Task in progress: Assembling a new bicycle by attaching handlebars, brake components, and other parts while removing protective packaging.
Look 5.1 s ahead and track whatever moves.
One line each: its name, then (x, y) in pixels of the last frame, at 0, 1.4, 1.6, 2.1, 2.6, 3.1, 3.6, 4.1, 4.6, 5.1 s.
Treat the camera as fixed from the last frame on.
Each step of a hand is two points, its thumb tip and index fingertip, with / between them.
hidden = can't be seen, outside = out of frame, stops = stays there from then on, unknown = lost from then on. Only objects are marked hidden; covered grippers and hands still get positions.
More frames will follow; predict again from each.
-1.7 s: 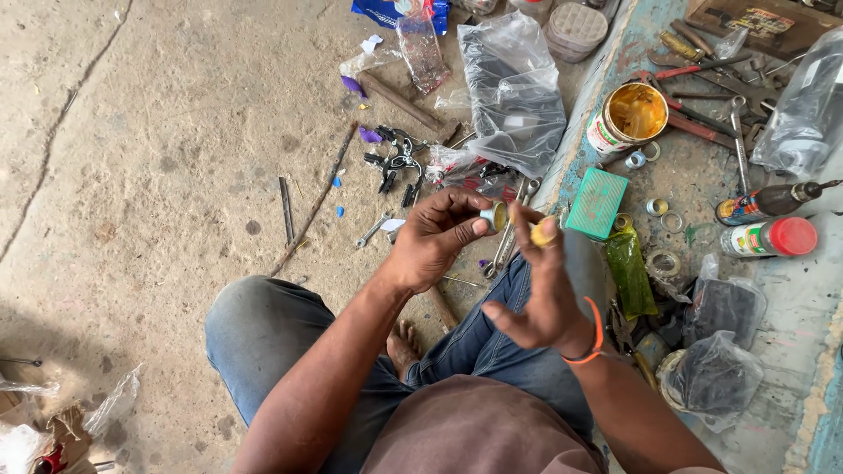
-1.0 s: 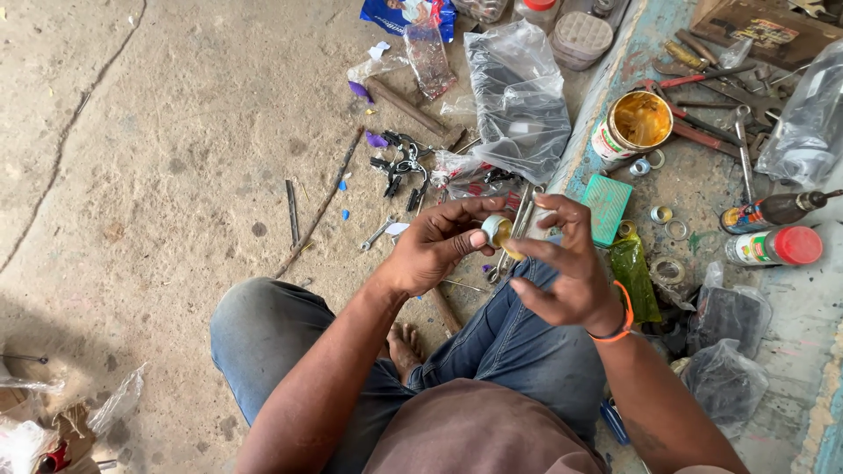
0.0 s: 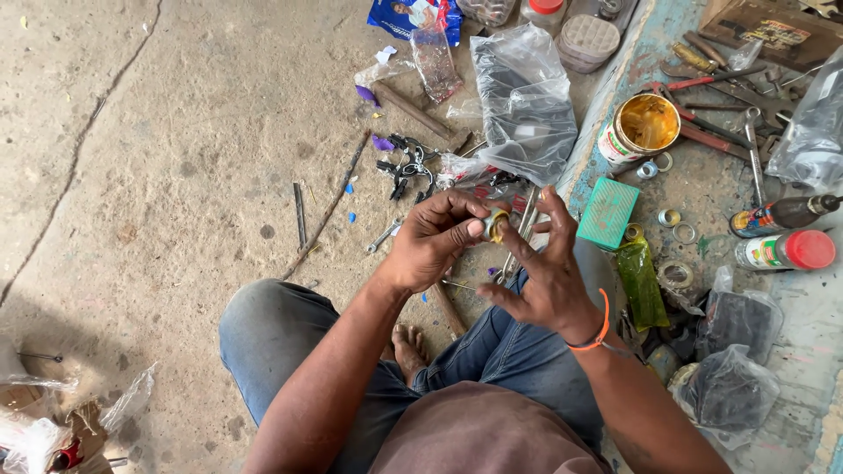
small silver metal bearing cup: (495, 226) (496, 229) (495, 221) (511, 205) (532, 209) (643, 198) (672, 168) (679, 195) stops
small silver metal bearing cup: (647, 170) (647, 170) (647, 170) (647, 170) (647, 170) (647, 170) (612, 201) (580, 228) (492, 218) (487, 220)
left hand: (478, 226)/(482, 214) (481, 234)/(484, 223) (478, 231)/(480, 219) (483, 236)/(484, 202) (482, 231)/(489, 197) (507, 276)/(521, 207) (479, 260)/(481, 178) (502, 242)/(501, 239) (480, 219)/(483, 207) (480, 221)/(486, 203)
right hand: (484, 294)/(502, 226) (482, 294)/(500, 223) (510, 301)/(508, 231) (519, 271)/(526, 200) (555, 246)/(531, 209) (620, 210)/(682, 179) (645, 181)/(720, 141) (586, 230)/(648, 190) (483, 293)/(557, 209) (497, 289)/(536, 201)

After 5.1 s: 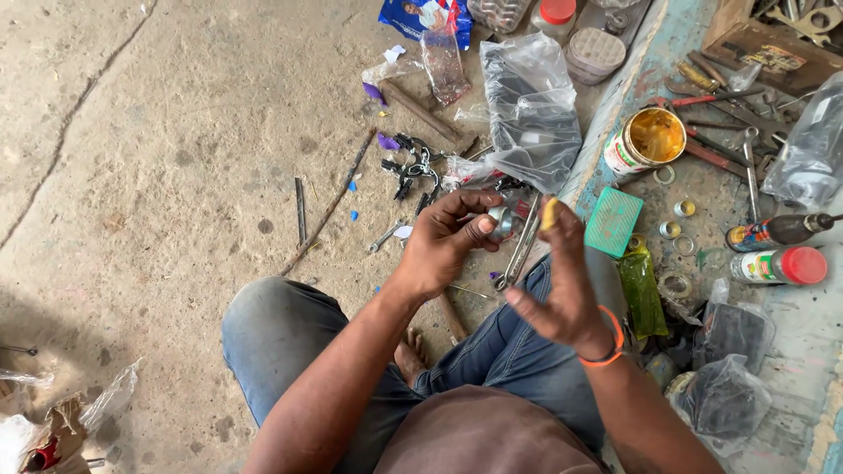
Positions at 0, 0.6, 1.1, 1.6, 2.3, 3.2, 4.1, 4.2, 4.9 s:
left hand: (493, 222)/(499, 205) (487, 218)/(500, 206) (492, 235)/(505, 206) (489, 230)/(498, 210) (482, 226)/(495, 199) (482, 217)/(494, 172) (469, 213)/(497, 197) (468, 214)/(497, 197) (473, 220)/(491, 193)
right hand: (507, 290)/(552, 205) (529, 276)/(532, 244) (509, 306)/(509, 240) (479, 279)/(512, 221) (505, 306)/(517, 220) (472, 289)/(501, 205) (545, 264)/(541, 186) (537, 266)/(531, 192) (504, 303)/(516, 231)

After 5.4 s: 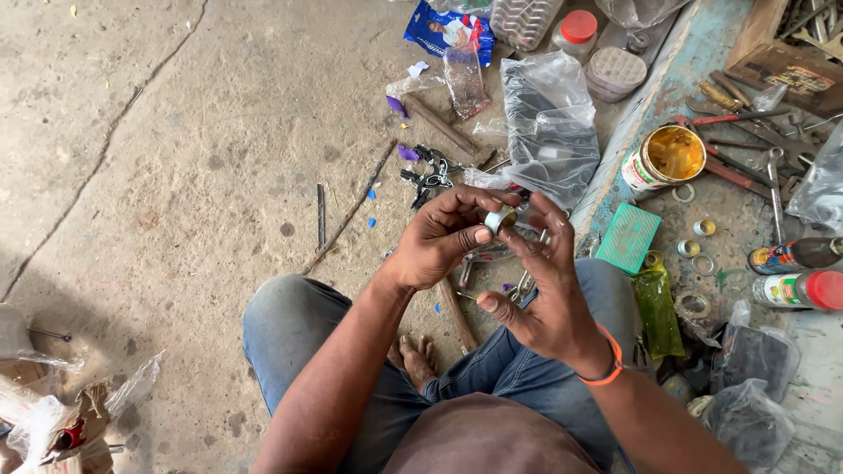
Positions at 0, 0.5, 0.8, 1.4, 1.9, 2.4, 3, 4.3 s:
small silver metal bearing cup: (501, 220) (496, 222) (500, 220) (514, 226) (503, 236) (504, 246) hidden hidden
left hand: (486, 234)/(494, 210) (474, 226)/(478, 213) (477, 230)/(479, 216) (497, 232)/(502, 221) (493, 243)/(501, 225) (489, 244)/(489, 220) (488, 239)/(476, 202) (498, 189)/(488, 163)
right hand: (488, 308)/(500, 235) (486, 304)/(510, 243) (473, 295)/(501, 225) (507, 302)/(532, 239) (474, 272)/(516, 236) (497, 265)/(551, 209) (662, 230)/(691, 202) (673, 214)/(602, 179)

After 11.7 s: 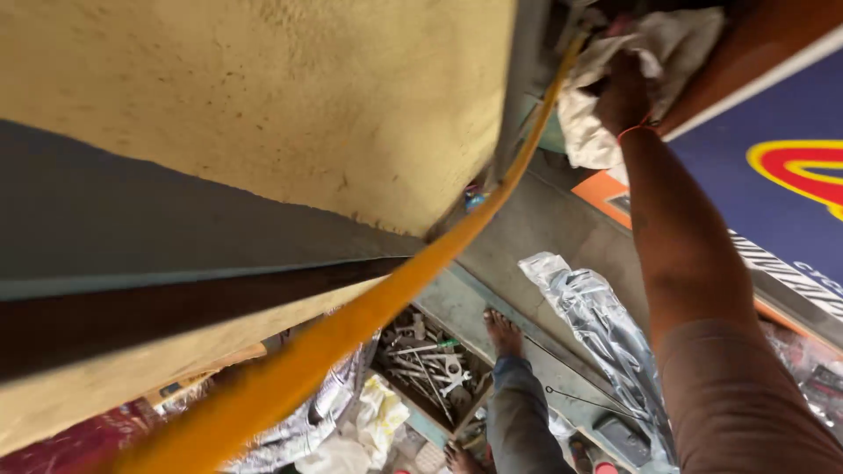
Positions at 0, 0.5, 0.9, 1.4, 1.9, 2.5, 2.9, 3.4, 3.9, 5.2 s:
brown cleaning rag: hidden (623, 76) (561, 114) (441, 219) (379, 343) (386, 352) (351, 365) (348, 394) (377, 394) (471, 361)
white cloth bag: (632, 82) (608, 85) (525, 162) (406, 316) (408, 309) (411, 302) stops
right hand: (593, 80)/(605, 60) (628, 86)/(633, 71) (577, 114)/(584, 80) (494, 172)/(506, 124) (412, 312)/(372, 227) (411, 368)/(372, 328) (380, 403)/(337, 386) (385, 441)/(347, 403) (428, 398)/(398, 366) (462, 339)/(450, 318)

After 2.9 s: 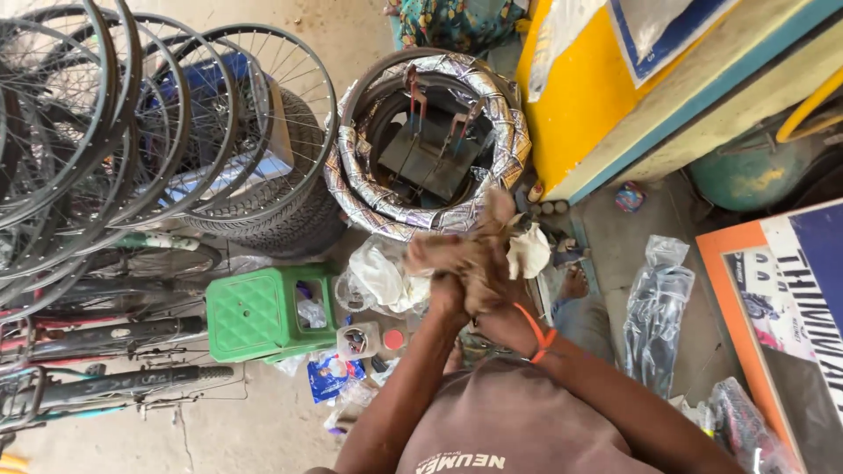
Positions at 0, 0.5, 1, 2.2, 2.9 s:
brown cleaning rag: (472, 257) (437, 273) (474, 292) (547, 341) (509, 316)
left hand: (458, 261)/(469, 253) (469, 287)/(481, 289) (493, 258)/(496, 243) (547, 322)/(553, 305) (530, 301)/(529, 290)
right hand: (468, 300)/(466, 259) (462, 324)/(462, 275) (500, 331)/(500, 291) (548, 323)/(552, 301) (547, 379)/(542, 353)

